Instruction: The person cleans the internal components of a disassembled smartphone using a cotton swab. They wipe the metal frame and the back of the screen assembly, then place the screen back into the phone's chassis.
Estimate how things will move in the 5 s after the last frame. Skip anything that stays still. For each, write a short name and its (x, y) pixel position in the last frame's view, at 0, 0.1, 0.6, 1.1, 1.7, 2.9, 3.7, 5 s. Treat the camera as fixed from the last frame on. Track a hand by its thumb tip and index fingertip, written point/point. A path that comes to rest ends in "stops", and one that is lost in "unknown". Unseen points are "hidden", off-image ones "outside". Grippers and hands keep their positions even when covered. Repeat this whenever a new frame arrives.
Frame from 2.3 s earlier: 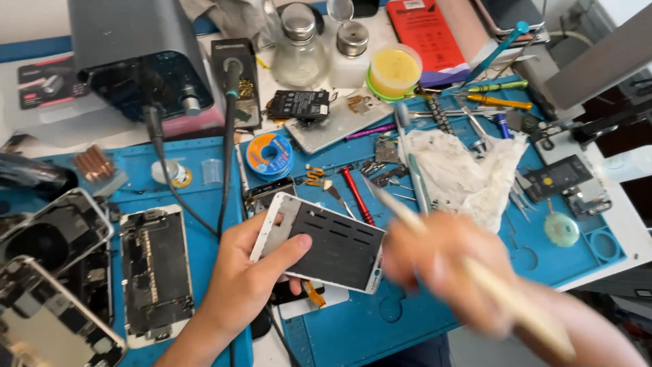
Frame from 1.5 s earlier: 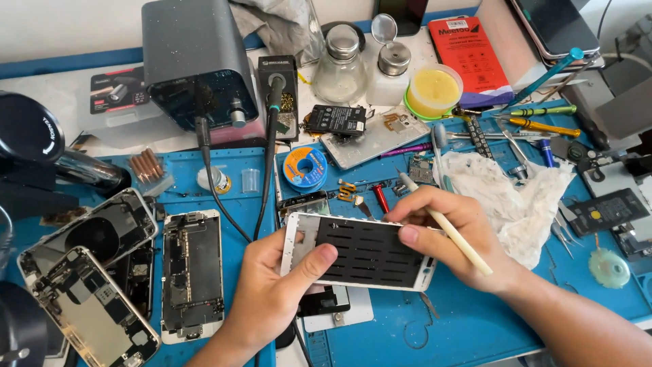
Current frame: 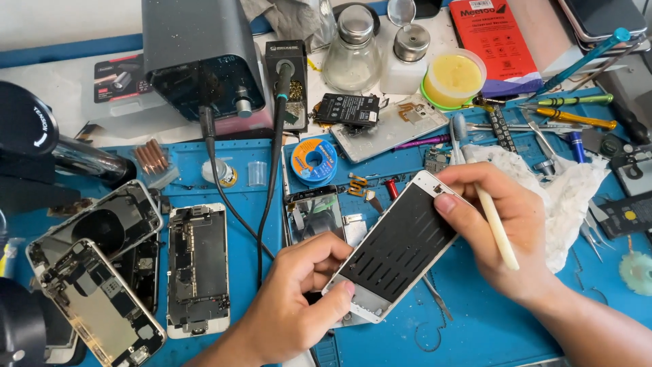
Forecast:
white phone screen frame assembly: (395, 246) (393, 247) (393, 243) (386, 280) (330, 232) (329, 224) (337, 225) (328, 247)
white-handled scraper tool: (487, 207) (485, 207) (469, 200) (463, 230) (471, 192) (410, 265) (410, 268) (415, 277)
left hand: (352, 284)/(357, 273) (353, 277)/(352, 274) (350, 274)/(348, 272) (352, 272)/(376, 230) (308, 231)/(348, 205) (321, 260)/(341, 199) (334, 271)/(352, 204) (344, 305)/(324, 196)
right hand: (442, 201)/(437, 184) (440, 201)/(436, 184) (425, 202)/(423, 175) (424, 240)/(417, 201) (470, 265)/(464, 135) (394, 287)/(365, 266) (390, 293)/(368, 271) (391, 291)/(377, 270)

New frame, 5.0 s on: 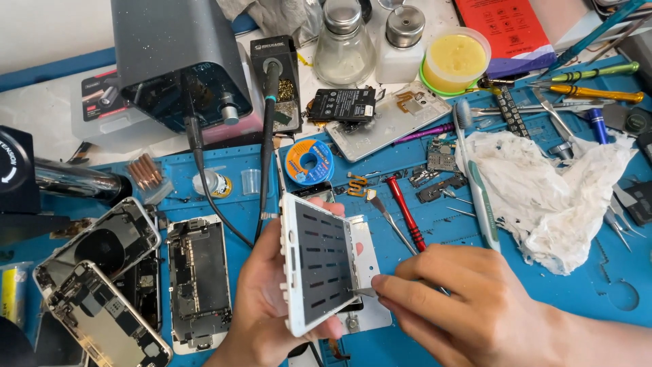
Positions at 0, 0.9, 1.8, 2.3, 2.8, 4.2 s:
white phone screen frame assembly: (321, 262) (337, 296) (339, 242) (348, 239) (349, 240) (347, 234)
white-handled scraper tool: (418, 288) (425, 293) (418, 270) (406, 266) (411, 263) (432, 265)
left hand: (339, 329)/(317, 205) (358, 350)/(329, 232) (303, 236)/(354, 215) (315, 246)/(330, 216) (313, 248)/(321, 224) (315, 246)/(333, 204)
right hand: (392, 305)/(377, 282) (393, 304)/(372, 287) (392, 306)/(364, 285) (392, 297)/(360, 283) (402, 298)/(364, 279) (407, 270)/(389, 251)

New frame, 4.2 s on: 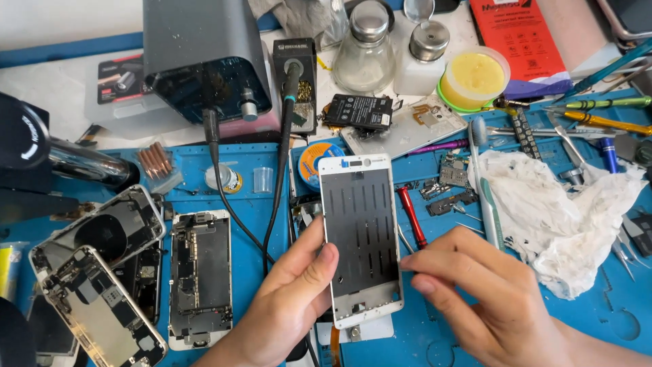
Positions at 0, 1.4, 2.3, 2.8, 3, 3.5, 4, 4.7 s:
white phone screen frame assembly: (361, 240) (354, 237) (350, 238) (354, 242) (353, 242) (361, 233) (353, 232) (331, 268)
white-handled scraper tool: (448, 277) (429, 250) (533, 224) (493, 285) (483, 301) (468, 323) (477, 306) (459, 205)
left hand: (330, 248)/(347, 207) (321, 239)/(331, 208) (322, 241)/(334, 200) (336, 252)/(351, 199) (339, 260)/(354, 199) (355, 275)/(348, 211) (347, 267)/(338, 201) (314, 266)/(381, 261)
right hand: (423, 281)/(404, 260) (425, 262)/(399, 235) (457, 256)/(423, 246) (410, 292)/(403, 279) (398, 295)/(394, 291) (385, 296)/(398, 285) (401, 289)/(394, 281) (418, 238)/(417, 220)

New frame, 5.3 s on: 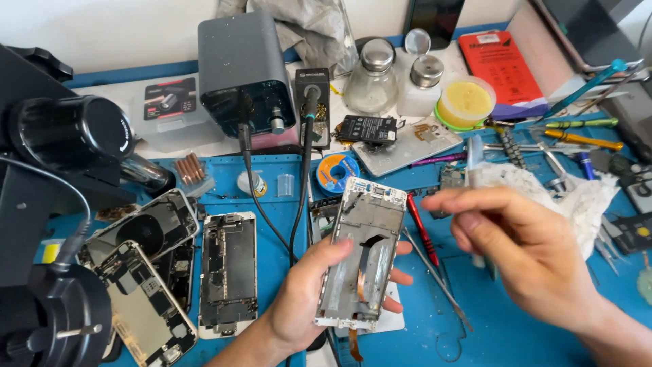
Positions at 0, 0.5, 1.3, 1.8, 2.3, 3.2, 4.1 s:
white phone screen frame assembly: (362, 253) (367, 250) (376, 256) (372, 252) (370, 257) (375, 257) (377, 252)
white-handled scraper tool: (473, 194) (430, 244) (435, 235) (431, 234) (432, 237) (429, 247) (438, 248)
left hand: (345, 237)/(401, 238) (339, 232)/(345, 222) (348, 241)/(342, 235) (345, 238)/(341, 230) (342, 239)/(338, 235) (346, 240)/(342, 234) (349, 239)/(352, 227)
right hand: (466, 227)/(443, 207) (384, 263)/(367, 246) (386, 259)/(374, 247) (381, 254)/(372, 248) (383, 259)/(373, 250) (383, 266)/(371, 259) (388, 265)/(375, 258)

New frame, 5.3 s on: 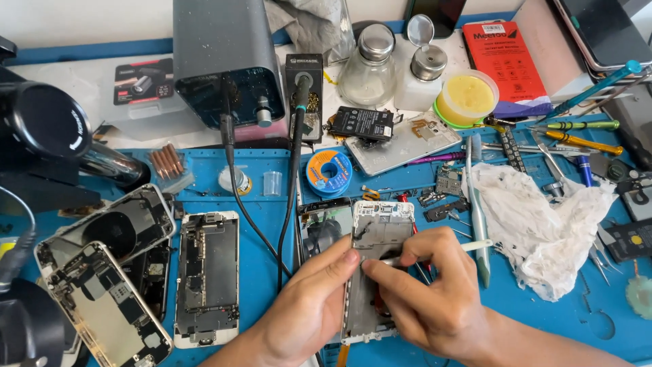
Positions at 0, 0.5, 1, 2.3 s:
white phone screen frame assembly: (378, 270) (375, 267) (380, 267) (366, 262)
white-handled scraper tool: (430, 255) (426, 260) (432, 256) (439, 239)
left hand: (357, 251)/(394, 233) (350, 250)/(351, 236) (354, 250)/(375, 236) (351, 249)/(356, 222)
right hand: (386, 275)/(370, 264) (386, 285)/(366, 275) (389, 281)/(370, 270) (413, 242)/(409, 232)

